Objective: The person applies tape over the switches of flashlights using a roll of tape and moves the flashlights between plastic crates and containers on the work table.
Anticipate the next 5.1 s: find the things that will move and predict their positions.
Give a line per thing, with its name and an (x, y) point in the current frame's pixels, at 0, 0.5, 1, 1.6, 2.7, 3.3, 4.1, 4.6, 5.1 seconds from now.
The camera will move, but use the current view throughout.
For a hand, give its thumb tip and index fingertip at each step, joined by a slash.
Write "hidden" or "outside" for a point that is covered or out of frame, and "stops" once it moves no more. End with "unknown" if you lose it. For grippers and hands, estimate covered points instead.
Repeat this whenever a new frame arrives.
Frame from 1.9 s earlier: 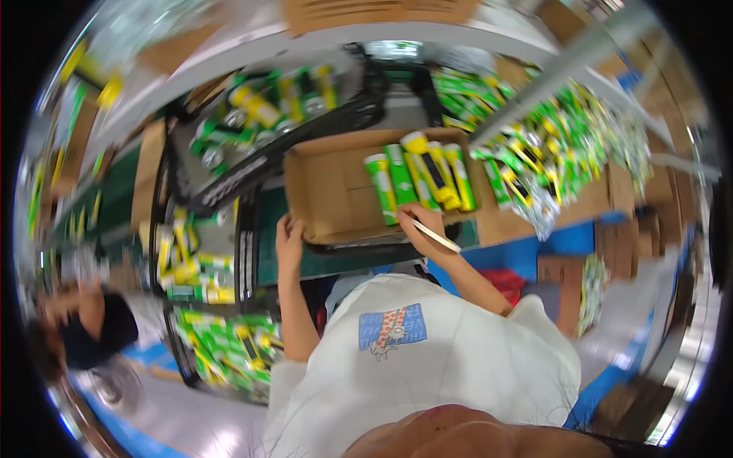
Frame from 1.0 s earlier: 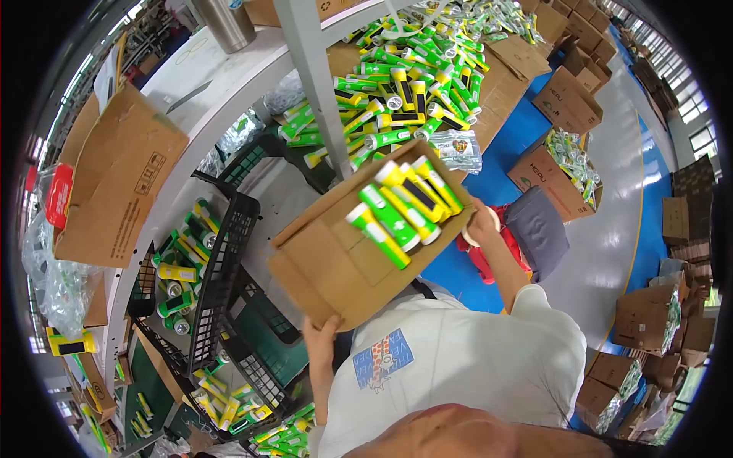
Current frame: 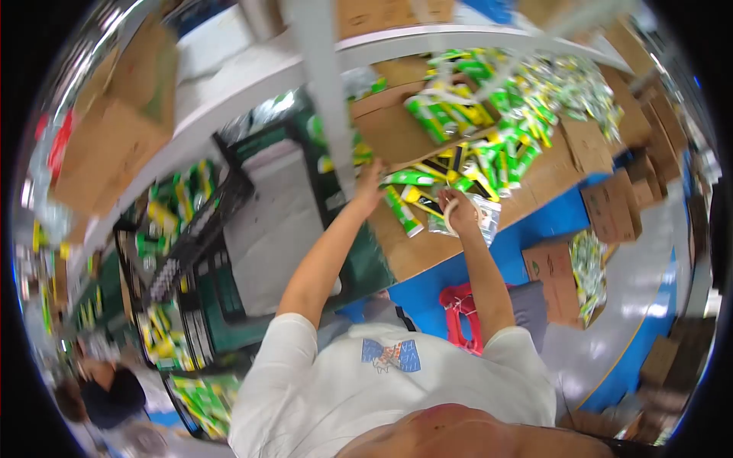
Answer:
roll of white tape: (460, 216) (356, 290) (210, 330) (186, 325) (193, 285) (198, 299) (247, 302) (223, 315) (180, 310)
yellow and green flashlight: hidden hidden (171, 299) (180, 322) (198, 296) (194, 297) (149, 226) stops
yellow and green flashlight: hidden (156, 319) (156, 319) (156, 319) (156, 319) (156, 319) (153, 313) (162, 317) (202, 310)
left hand: (378, 162)/(374, 159) (262, 328)/(265, 318) (167, 301)/(163, 310) (161, 336)/(168, 325) (170, 312)/(183, 302) (173, 309)/(182, 301) (150, 318)/(147, 317) (158, 322)/(152, 320) (169, 313)/(181, 303)
right hand: (454, 190)/(448, 189) (322, 285)/(323, 286) (196, 327)/(200, 326) (179, 331)/(180, 330) (179, 301)/(186, 303) (183, 302)/(187, 305) (226, 290)/(230, 284) (208, 312)/(212, 310) (167, 308)/(171, 309)

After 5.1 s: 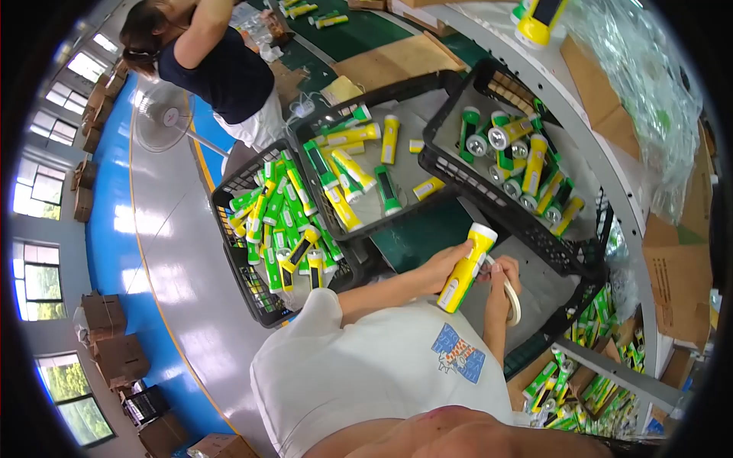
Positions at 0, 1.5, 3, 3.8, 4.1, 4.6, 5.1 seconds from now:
roll of white tape: (511, 302) (524, 292) (495, 342) (492, 312) (480, 308) (490, 300) (510, 318)
yellow and green flashlight: (466, 268) (478, 141) (480, 134) stops
yellow and green flashlight: (534, 164) (534, 164) (546, 155) (508, 173) stops
yellow and green flashlight: (389, 139) (389, 139) (389, 139) (390, 131) (398, 145) (428, 255) (459, 279)
left hand: (467, 238)/(480, 251) (488, 134)/(485, 134) (545, 186)/(568, 185) (399, 139)/(378, 139) (409, 144)/(404, 140) (432, 231)/(442, 241) (481, 269)/(479, 272)
right hand: (497, 265)/(492, 266) (508, 260)/(501, 262) (496, 309)/(492, 309) (482, 284)/(480, 285) (469, 278)/(467, 281) (471, 272)/(469, 273) (497, 286)/(491, 286)

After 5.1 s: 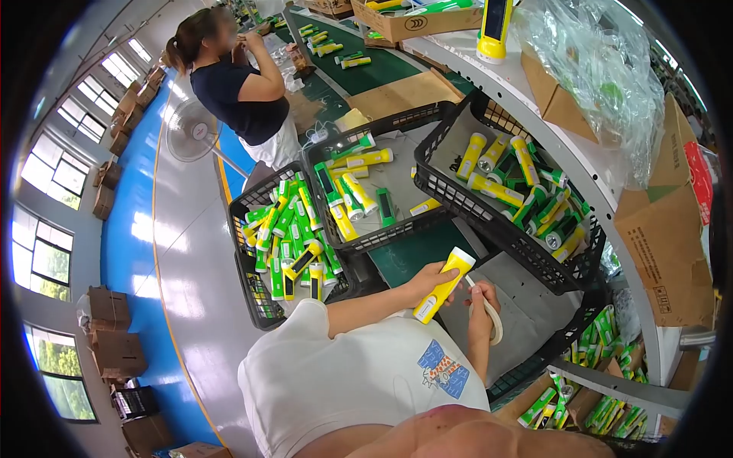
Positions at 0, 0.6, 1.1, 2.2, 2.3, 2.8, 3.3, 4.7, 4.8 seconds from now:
roll of white tape: (491, 321) (479, 322) (474, 319) (496, 350) (489, 336) (460, 281) (473, 289) (510, 319) (506, 331)
yellow and green flashlight: (443, 285) (436, 299) (435, 295) (525, 161) stops
yellow and green flashlight: (386, 206) (386, 206) (386, 206) (386, 207) (388, 204) (414, 210) (446, 249) (454, 154) (454, 154)
left hand: (458, 269)/(459, 275) (443, 268)/(456, 292) (451, 275)/(452, 285) (395, 205)/(383, 205) (400, 217)/(381, 216) (404, 214)/(421, 215) (436, 242)/(449, 245) (425, 165)/(429, 152) (382, 177)/(385, 171)
right hand: (476, 288)/(472, 289) (460, 292)/(459, 293) (455, 290)/(456, 291) (497, 314)/(495, 313) (484, 299)/(481, 301) (438, 252)/(435, 256) (448, 264)/(447, 265) (504, 283)/(502, 281) (502, 292)/(498, 291)

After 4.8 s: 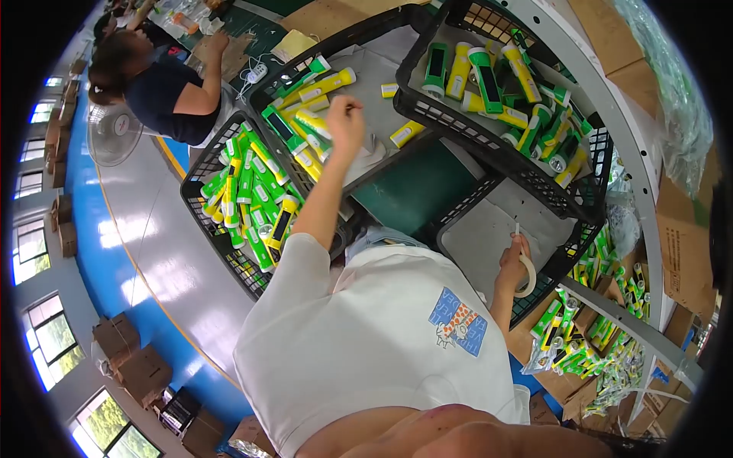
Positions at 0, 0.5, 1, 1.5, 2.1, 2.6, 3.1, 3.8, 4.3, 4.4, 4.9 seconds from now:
roll of white tape: (526, 276) (487, 244) (499, 253) (500, 257) (523, 258) (518, 276) (479, 256) (490, 255) (491, 261) (491, 261) (507, 253)
yellow and green flashlight: (317, 125) (367, 158) (451, 217) (455, 218) (405, 137) (453, 81) stops
yellow and green flashlight: (407, 133) (407, 133) (407, 133) (407, 133) (407, 133) (407, 133) (410, 130) (432, 213) (452, 226) (452, 225) (400, 165)
left hand: (354, 112)/(358, 104) (384, 143)/(384, 151) (457, 197)/(465, 200) (470, 209)/(468, 206) (413, 115)/(426, 122) (450, 95)/(446, 75) (415, 126)/(405, 118) (432, 193)/(444, 187) (446, 206)/(459, 208) (449, 204)/(460, 210) (394, 136)/(414, 141)
right hand: (519, 235)/(513, 232) (462, 211)/(455, 212) (469, 225)/(467, 223) (477, 224)/(479, 223) (513, 222)/(503, 227) (511, 237)/(508, 232) (457, 225)/(452, 222) (467, 222)/(457, 220) (466, 229)/(467, 226) (467, 229)/(468, 226) (502, 214)/(492, 218)

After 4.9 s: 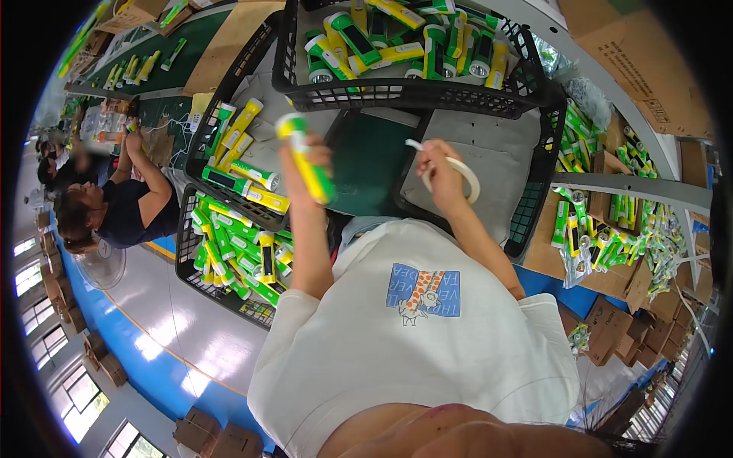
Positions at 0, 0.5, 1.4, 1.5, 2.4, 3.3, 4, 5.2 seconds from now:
roll of white tape: (456, 180) (450, 182) (413, 184) (401, 167) (432, 183) (469, 157) (414, 168) (476, 144)
yellow and green flashlight: (305, 158) (350, 25) hidden hidden hidden hidden hidden hidden
yellow and green flashlight: hidden hidden (275, 140) (299, 157) (375, 175) (364, 21) stops
yellow and green flashlight: (240, 121) (240, 121) (240, 121) (240, 121) (240, 121) (240, 121) (275, 140) (325, 73)
left hand: (287, 137)/(306, 131) (362, 28)/(347, 22) (249, 126)/(267, 123) (268, 139)/(291, 132) (358, 157)/(377, 162) (321, 31)/(310, 22) (266, 129)/(288, 129) (319, 47)/(335, 55)
right hand: (428, 146)/(421, 155) (412, 153)/(409, 156) (377, 169)/(378, 176) (361, 154)/(362, 162) (388, 168)/(388, 169) (436, 131)/(431, 134) (374, 154)/(375, 162) (434, 115)/(431, 120)

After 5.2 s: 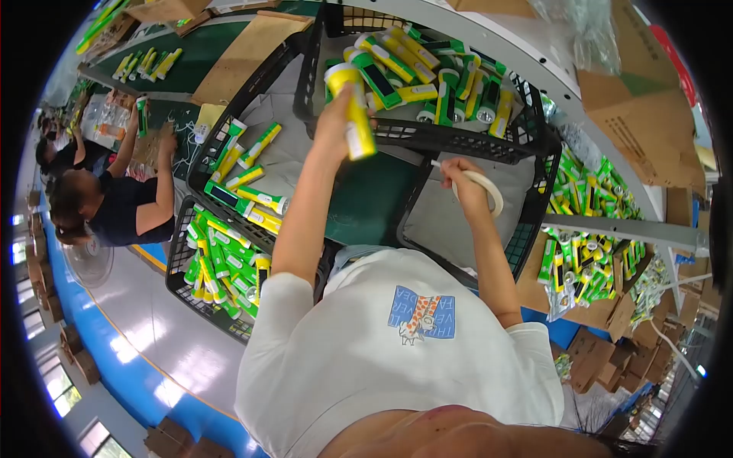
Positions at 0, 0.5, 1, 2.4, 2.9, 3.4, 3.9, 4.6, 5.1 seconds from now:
roll of white tape: (481, 192) (488, 228) (444, 226) (435, 234) (431, 235) (435, 234) (433, 237) (455, 206) (431, 225)
yellow and green flashlight: (245, 177) (245, 177) (278, 150) (254, 270) (270, 237) (380, 206) (381, 198) (367, 73) (334, 81)
left hand: (348, 83)/(360, 93) (251, 113)/(249, 108) (289, 157)/(277, 159) (253, 269)/(259, 269) (277, 239)/(278, 238) (362, 214)/(379, 202) (378, 210)/(376, 197) (378, 64)/(355, 71) (284, 193)/(268, 200)
right hand: (446, 162)/(442, 166) (466, 190)/(462, 190) (407, 208)/(410, 207) (397, 231)/(395, 231) (392, 231)/(391, 234) (394, 220)/(392, 219) (394, 216)/(398, 217) (422, 187)/(418, 192) (397, 212)/(398, 215)

